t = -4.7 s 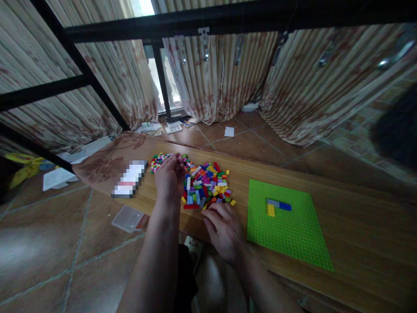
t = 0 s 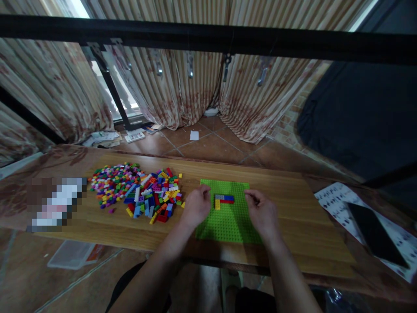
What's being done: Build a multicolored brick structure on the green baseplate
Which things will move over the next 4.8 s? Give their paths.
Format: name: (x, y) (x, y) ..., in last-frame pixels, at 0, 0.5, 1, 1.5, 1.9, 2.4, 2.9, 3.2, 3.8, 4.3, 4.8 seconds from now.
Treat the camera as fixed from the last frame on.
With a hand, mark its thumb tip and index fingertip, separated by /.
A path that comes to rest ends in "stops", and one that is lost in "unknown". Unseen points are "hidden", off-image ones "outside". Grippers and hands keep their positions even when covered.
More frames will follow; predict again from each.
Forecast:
left hand: (207, 194)/(211, 190) (211, 197)/(216, 194) (207, 195)/(212, 188) (166, 175)/(167, 169) (142, 172)/(143, 168) (132, 172)/(133, 168) (131, 172)/(132, 168) (132, 172)/(133, 168) (118, 171)/(118, 168) (107, 170)/(109, 168) (96, 171)/(99, 170)
right hand: (247, 195)/(243, 194) (229, 201)/(224, 196) (227, 201)/(224, 196) (220, 200)/(217, 197) (167, 240)/(161, 242) (169, 231)/(164, 233) (163, 223)/(160, 220) (165, 223)/(161, 222) (168, 222)/(166, 218) (173, 209)/(175, 207) (169, 203)/(166, 200)

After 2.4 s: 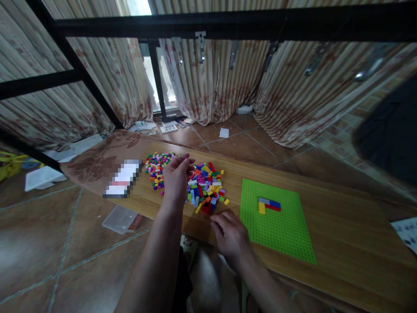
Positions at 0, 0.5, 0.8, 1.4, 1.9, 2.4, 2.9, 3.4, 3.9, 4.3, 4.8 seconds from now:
dark green brick: hidden hidden hidden hidden hidden hidden hidden hidden hidden (197, 180) (237, 194)
dark blue brick: hidden hidden hidden hidden hidden hidden hidden hidden hidden (191, 180) (221, 195)
left hand: (193, 160)/(190, 156) (192, 160)/(190, 156) (193, 160)/(191, 157) (182, 157)/(178, 154) (174, 155)/(172, 154) (165, 155)/(164, 154) (158, 155)/(157, 153) (154, 155)/(154, 153) (158, 155)/(156, 153) (179, 156)/(177, 156) (236, 190)/(235, 194)
right hand: (214, 222)/(208, 222) (207, 213)/(204, 209) (209, 213)/(205, 211) (212, 213)/(210, 209) (219, 202)/(219, 200) (215, 195)/(212, 191) (182, 193)/(183, 185) (182, 190)/(180, 186) (176, 185)/(177, 183) (189, 182)/(192, 177) (229, 195)/(230, 187)

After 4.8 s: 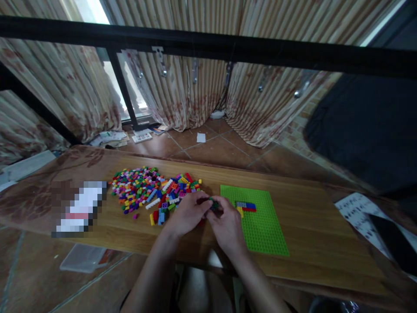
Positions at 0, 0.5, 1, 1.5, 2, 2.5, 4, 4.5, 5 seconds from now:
dark green brick: (216, 206) (239, 213) (245, 216) (251, 220) (245, 220) stops
dark blue brick: (200, 209) (234, 220) (232, 213) (232, 212) (231, 214) (230, 214) hidden hidden hidden
left hand: (214, 203)/(214, 206) (237, 214)/(240, 216) (235, 219)/(239, 215) (234, 216)/(242, 214) (237, 216)/(239, 221) (234, 215)/(237, 219) (237, 215)/(237, 216) (238, 215)/(238, 218) (239, 211)/(237, 219)
right hand: (209, 208)/(209, 199) (244, 216)/(240, 209) (260, 227)/(253, 227) (258, 227)/(250, 216) (249, 224)/(244, 210) (247, 224)/(244, 209) (248, 218)/(247, 220) (247, 219)/(246, 220) (259, 211)/(254, 213)

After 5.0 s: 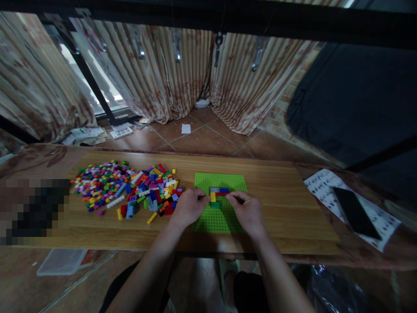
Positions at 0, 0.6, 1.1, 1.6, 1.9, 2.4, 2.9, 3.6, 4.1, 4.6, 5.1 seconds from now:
dark blue brick: hidden hidden hidden (203, 195) (213, 197) (233, 204) (227, 210) (230, 205) stops
left hand: (209, 197)/(208, 205) (212, 203)/(209, 204) (209, 191)/(203, 203) (205, 186)/(208, 190) (213, 198)/(215, 192) (213, 194)/(216, 191) (209, 195)/(214, 192) (208, 198)/(213, 195) (215, 200)/(213, 191) (220, 201)/(210, 185) (220, 201)/(210, 184)
right hand: (228, 195)/(225, 198) (218, 203)/(219, 206) (231, 194)/(228, 199) (233, 189)/(229, 192) (217, 201)/(213, 193) (233, 207)/(229, 202) (230, 203)/(226, 209) (230, 208)/(226, 205) (226, 208)/(223, 204) (226, 207)/(222, 205) (227, 206)/(225, 200)

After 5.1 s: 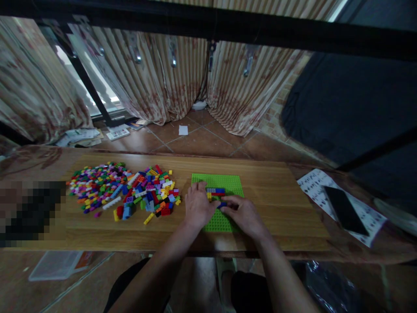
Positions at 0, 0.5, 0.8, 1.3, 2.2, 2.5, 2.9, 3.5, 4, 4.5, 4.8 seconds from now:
thin white brick: hidden hidden hidden hidden (129, 182) (129, 182) (132, 178) (189, 198) (229, 189) (216, 196) (216, 196)
left hand: (216, 201)/(206, 184) (212, 196)/(206, 184) (215, 203)/(206, 185) (217, 204)/(207, 187) (116, 187)/(119, 184) (129, 186)/(132, 186) (125, 184)/(131, 184) (187, 197)/(194, 201) (197, 193)/(202, 191) (203, 193)/(205, 190) (208, 193)/(204, 188)
right hand: (223, 206)/(220, 200) (226, 200)/(225, 203) (222, 204)/(224, 205) (223, 204)/(225, 205) (152, 221)/(148, 216) (148, 226)/(143, 217) (156, 218)/(152, 213) (196, 199)/(192, 196) (234, 191)/(233, 192) (223, 196)/(219, 196) (223, 196)/(220, 197)

